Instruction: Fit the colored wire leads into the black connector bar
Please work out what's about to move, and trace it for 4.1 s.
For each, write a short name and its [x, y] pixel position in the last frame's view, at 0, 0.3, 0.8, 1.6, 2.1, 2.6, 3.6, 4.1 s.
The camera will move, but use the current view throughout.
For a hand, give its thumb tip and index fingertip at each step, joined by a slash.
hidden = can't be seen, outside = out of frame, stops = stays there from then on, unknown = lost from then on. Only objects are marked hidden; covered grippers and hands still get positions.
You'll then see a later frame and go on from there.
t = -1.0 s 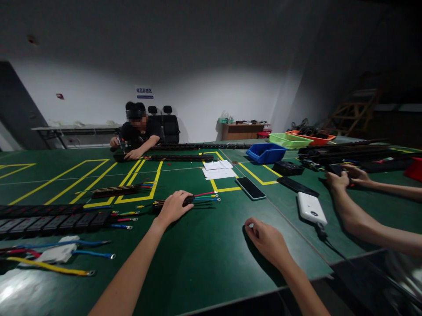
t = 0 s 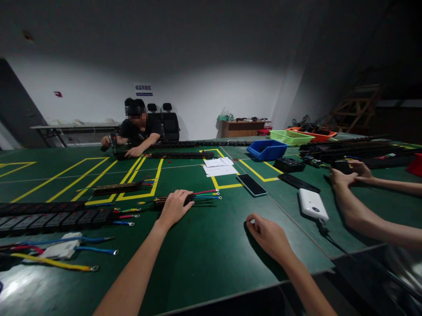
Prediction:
right hand: [249, 222]/[248, 224] [249, 222]/[248, 224] [249, 223]/[248, 224] [206, 194]/[213, 190] [208, 185]/[210, 193] [215, 181]/[217, 195] [207, 188]/[213, 199] [211, 182]/[213, 190]

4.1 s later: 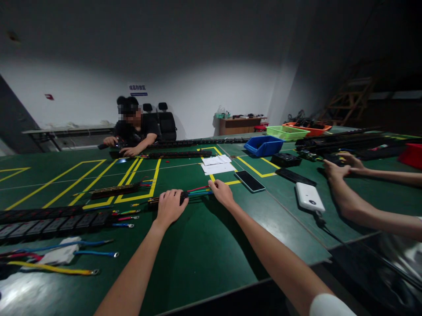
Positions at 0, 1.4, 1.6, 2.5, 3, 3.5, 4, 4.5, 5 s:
right hand: [210, 181]/[212, 189] [211, 187]/[213, 191] stops

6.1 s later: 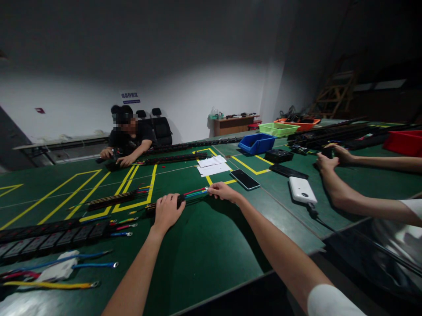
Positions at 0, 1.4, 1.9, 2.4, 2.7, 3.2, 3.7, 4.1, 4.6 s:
right hand: [206, 191]/[210, 195] [206, 188]/[205, 187] [207, 190]/[204, 186] [204, 188]/[205, 185] [205, 189]/[207, 189] [206, 188]/[206, 187] [208, 184]/[209, 185] [211, 183]/[209, 190] [209, 185]/[209, 191]

